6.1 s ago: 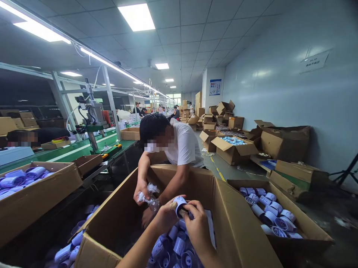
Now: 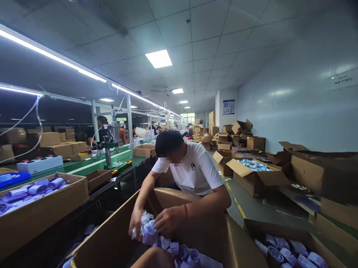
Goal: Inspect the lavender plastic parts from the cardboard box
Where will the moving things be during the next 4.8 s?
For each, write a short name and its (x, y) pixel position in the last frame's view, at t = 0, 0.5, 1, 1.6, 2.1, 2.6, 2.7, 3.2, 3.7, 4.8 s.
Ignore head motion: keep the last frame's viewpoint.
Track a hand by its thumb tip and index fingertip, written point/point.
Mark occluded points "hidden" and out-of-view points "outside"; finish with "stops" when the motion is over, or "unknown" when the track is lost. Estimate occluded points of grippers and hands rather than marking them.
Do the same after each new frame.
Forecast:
lavender plastic cylindrical part: hidden (164, 257) (162, 253) (161, 249) (161, 245) (155, 243) (154, 239) (155, 236) (158, 238) (167, 244)
small dark metal tool: hidden hidden hidden (178, 256) hidden hidden hidden outside (171, 266) hidden

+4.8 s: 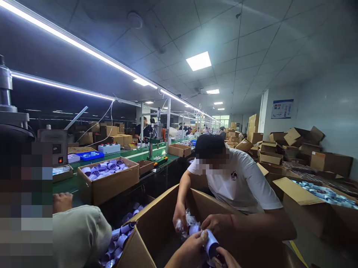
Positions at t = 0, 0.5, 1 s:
lavender plastic cylindrical part: (210, 243) (216, 251) (213, 253)
left hand: (206, 232)/(212, 238) (213, 234)/(215, 247) (210, 232)/(216, 253)

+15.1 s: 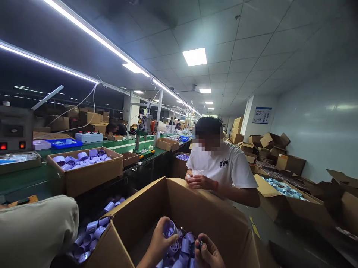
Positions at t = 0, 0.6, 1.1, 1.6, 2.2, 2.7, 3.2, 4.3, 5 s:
lavender plastic cylindrical part: (171, 230) (176, 236) (177, 240) (177, 240) (180, 250) (181, 256) (184, 251) (181, 257) (181, 264)
left hand: (176, 236)/(171, 227) (177, 249)/(180, 225) (181, 252)/(180, 228) (180, 254)/(180, 230) outside/(186, 244) outside/(185, 247) outside/(189, 239) outside/(190, 251) outside/(189, 263)

